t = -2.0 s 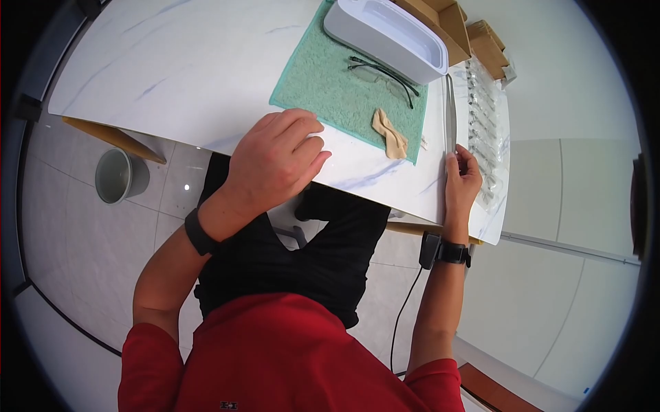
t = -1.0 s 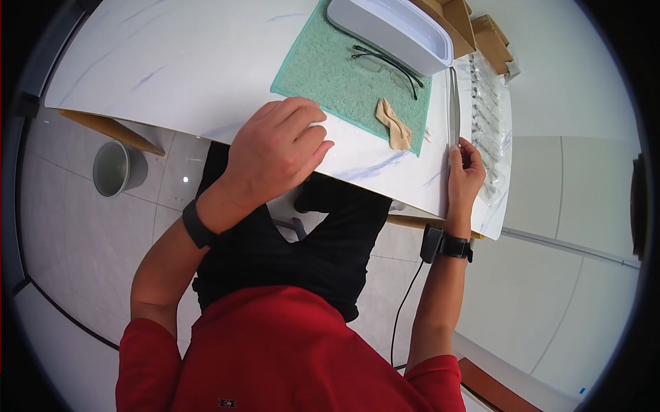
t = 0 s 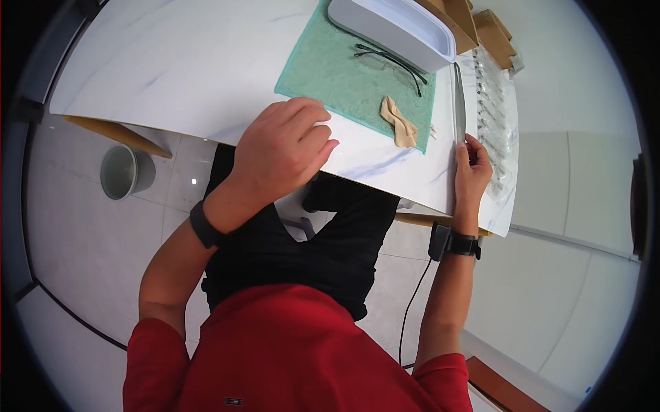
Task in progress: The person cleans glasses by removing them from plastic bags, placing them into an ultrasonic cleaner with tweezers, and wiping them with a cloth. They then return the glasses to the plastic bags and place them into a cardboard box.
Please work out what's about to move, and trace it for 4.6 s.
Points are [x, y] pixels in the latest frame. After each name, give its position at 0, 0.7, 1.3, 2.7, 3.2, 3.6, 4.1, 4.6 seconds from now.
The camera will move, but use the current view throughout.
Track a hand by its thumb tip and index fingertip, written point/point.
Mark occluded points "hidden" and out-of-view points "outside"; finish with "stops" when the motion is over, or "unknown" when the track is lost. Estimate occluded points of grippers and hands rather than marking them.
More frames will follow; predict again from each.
left hand: [325, 143]/[323, 136] [328, 140]/[332, 133] [330, 141]/[334, 135] [337, 176]/[350, 167] [310, 218]/[321, 213] [293, 206]/[299, 166] [309, 199]/[310, 168] unknown
right hand: [460, 144]/[466, 136] [464, 147]/[470, 139] [461, 149]/[472, 139] [455, 214]/[470, 204] [354, 231]/[383, 207] [341, 205]/[363, 187] [360, 189]/[361, 174] [374, 196]/[378, 184]

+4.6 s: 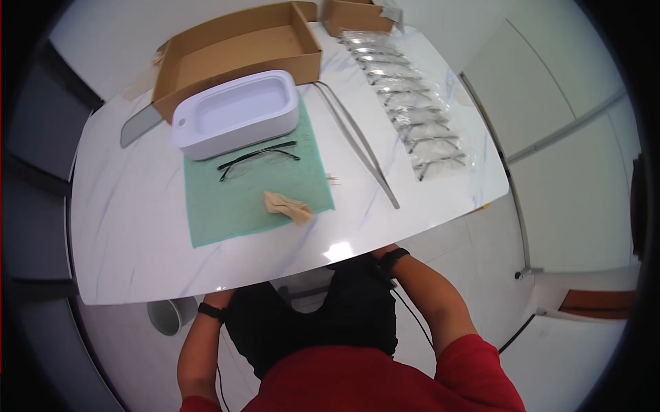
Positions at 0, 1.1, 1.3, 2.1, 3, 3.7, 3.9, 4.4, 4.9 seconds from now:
black-framed glasses: [259, 159] [259, 159] [259, 159] [259, 159] [259, 159] [259, 159] [259, 159] [253, 157] [251, 146]
right hand: [357, 241]/[355, 227] [361, 228]/[361, 217] [366, 227]/[366, 216] [367, 241]/[374, 222] [318, 317]/[312, 309] [280, 169]/[277, 151] [283, 164]/[282, 144] [283, 158]/[283, 149] [289, 149]/[289, 140]

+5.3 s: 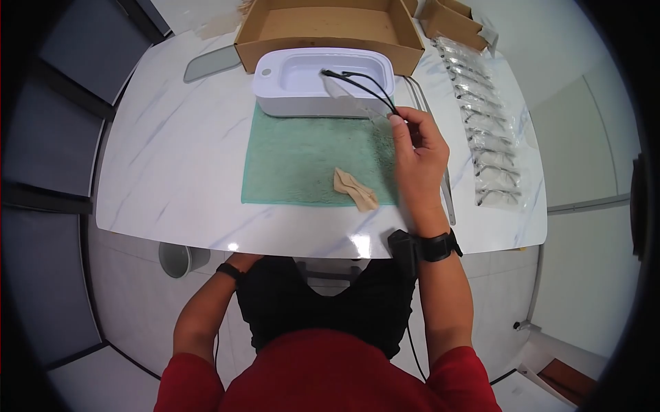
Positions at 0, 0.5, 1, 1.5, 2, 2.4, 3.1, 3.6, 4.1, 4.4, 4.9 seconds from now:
black-framed glasses: [359, 95] [334, 124] [332, 127] [334, 140] [324, 131] [336, 127] [336, 141] [343, 146] [342, 148] [341, 147] [337, 152]
left hand: [279, 230]/[278, 214] [279, 229]/[279, 215] [273, 235]/[274, 222] [275, 235]/[275, 220] [272, 232]/[264, 211] [265, 245]/[257, 222] [277, 287]/[273, 246] [275, 313]/[281, 265] [266, 321]/[272, 274] [265, 320]/[274, 275] [266, 318]/[277, 277]
right hand: [393, 121]/[396, 115] [370, 135]/[371, 126] [367, 138]/[368, 127] [367, 140]/[361, 120] [359, 139]/[358, 126] [370, 139]/[367, 127] [373, 155]/[370, 147] [379, 157]/[374, 152] [377, 159]/[374, 156] [376, 161]/[374, 154] [369, 164]/[369, 158]

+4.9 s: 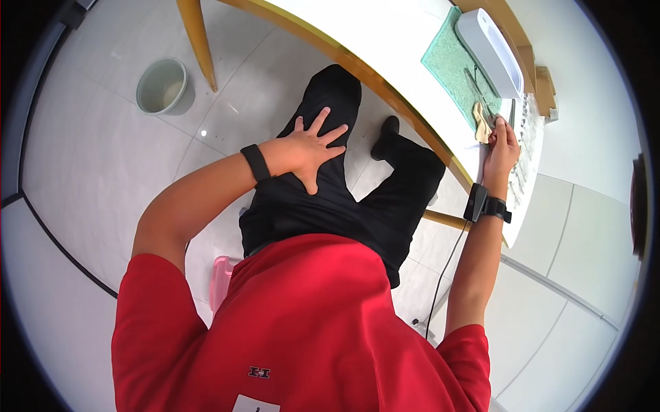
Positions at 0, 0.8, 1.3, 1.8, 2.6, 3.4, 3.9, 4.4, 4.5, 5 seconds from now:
black-framed glasses: [481, 96] [491, 98] [491, 95] [490, 97] [493, 98] [494, 99] [492, 103] [494, 104] [492, 102] [488, 107]
left hand: [304, 188]/[337, 149] [309, 190]/[342, 152] [314, 188]/[348, 152] [311, 180]/[340, 149] [312, 171]/[339, 146] [409, 96]/[468, 58] [393, 92]/[440, 47] stops
right hand: [500, 120]/[495, 116] [504, 126]/[499, 120] [507, 126]/[502, 120] [506, 126]/[502, 120] [507, 127]/[504, 120] [509, 128]/[505, 120] [507, 125]/[506, 119] [507, 127]/[506, 120] [505, 125]/[505, 118] [509, 127]/[510, 120]

